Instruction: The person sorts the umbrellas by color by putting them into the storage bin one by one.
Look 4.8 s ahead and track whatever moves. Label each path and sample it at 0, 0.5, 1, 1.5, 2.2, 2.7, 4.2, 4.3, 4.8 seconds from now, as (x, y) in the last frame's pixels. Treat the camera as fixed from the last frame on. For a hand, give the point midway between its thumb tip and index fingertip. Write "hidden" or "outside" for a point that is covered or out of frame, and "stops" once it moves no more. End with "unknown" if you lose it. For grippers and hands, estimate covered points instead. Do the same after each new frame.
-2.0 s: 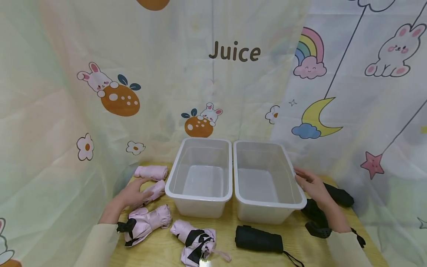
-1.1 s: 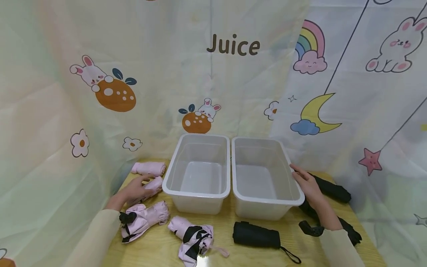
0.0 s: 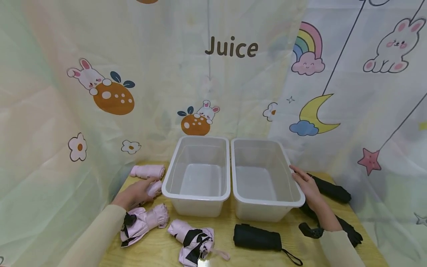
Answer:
pink folded umbrella: (151, 191) (147, 182) (142, 167) (159, 150) (193, 144) (203, 151) (208, 163) (208, 164) (208, 168)
left hand: (156, 190) (153, 182) (150, 166) (165, 150) (198, 146) (208, 153) (214, 165) (214, 166) (212, 170)

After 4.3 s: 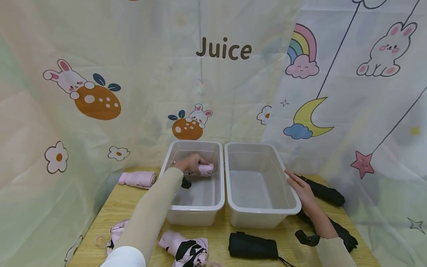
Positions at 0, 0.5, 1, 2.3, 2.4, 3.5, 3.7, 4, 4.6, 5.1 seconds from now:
pink folded umbrella: (201, 169) (201, 173) (201, 175) (194, 177) stops
pink folded umbrella: (137, 179) (137, 179) (137, 179) (137, 179) (137, 179) (140, 183) (141, 185) (141, 185) (139, 183) (135, 169)
left hand: (207, 172) (205, 175) (204, 175) (151, 152) (149, 155) (143, 185) (147, 187) (149, 184) (146, 179) (142, 166)

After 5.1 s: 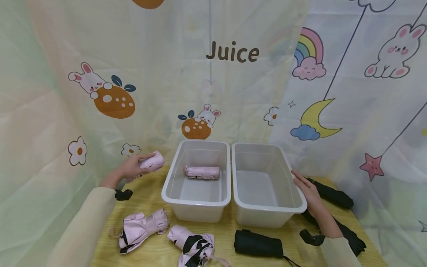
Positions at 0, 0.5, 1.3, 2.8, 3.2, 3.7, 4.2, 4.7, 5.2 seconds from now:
pink folded umbrella: (147, 164) (150, 153) (182, 153) (206, 162) (207, 162) (207, 165) (207, 164) (204, 165) (204, 165)
left hand: (153, 163) (157, 152) (189, 153) (210, 163) (213, 164) (213, 167) (211, 166) (203, 154) (173, 156)

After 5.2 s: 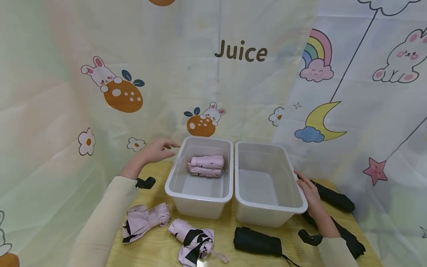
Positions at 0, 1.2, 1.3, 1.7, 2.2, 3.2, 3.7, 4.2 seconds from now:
loosely folded pink umbrella: (146, 220) (146, 220) (146, 220) (148, 225) (149, 215) (143, 180) (167, 152) (200, 151)
left hand: (178, 151) (149, 210) (151, 215) (156, 217) (158, 210) (149, 177) (170, 151) (204, 152)

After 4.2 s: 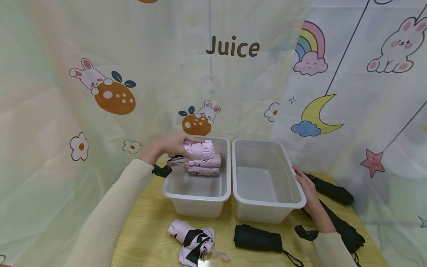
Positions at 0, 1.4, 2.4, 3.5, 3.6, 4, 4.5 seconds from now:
loosely folded pink umbrella: (193, 151) (205, 176) (206, 179) (204, 182) stops
left hand: (200, 151) (211, 177) (213, 179) (213, 159) (212, 156) (195, 168) (200, 222)

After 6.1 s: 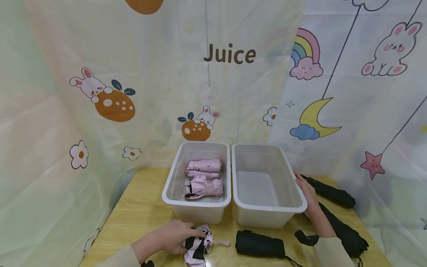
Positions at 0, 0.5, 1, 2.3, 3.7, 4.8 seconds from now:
pink and black folded umbrella: (191, 242) (197, 236) (199, 216) (203, 161) (205, 172) (208, 173)
left hand: (198, 246) (203, 240) (202, 219) (207, 161) (209, 174) (210, 175)

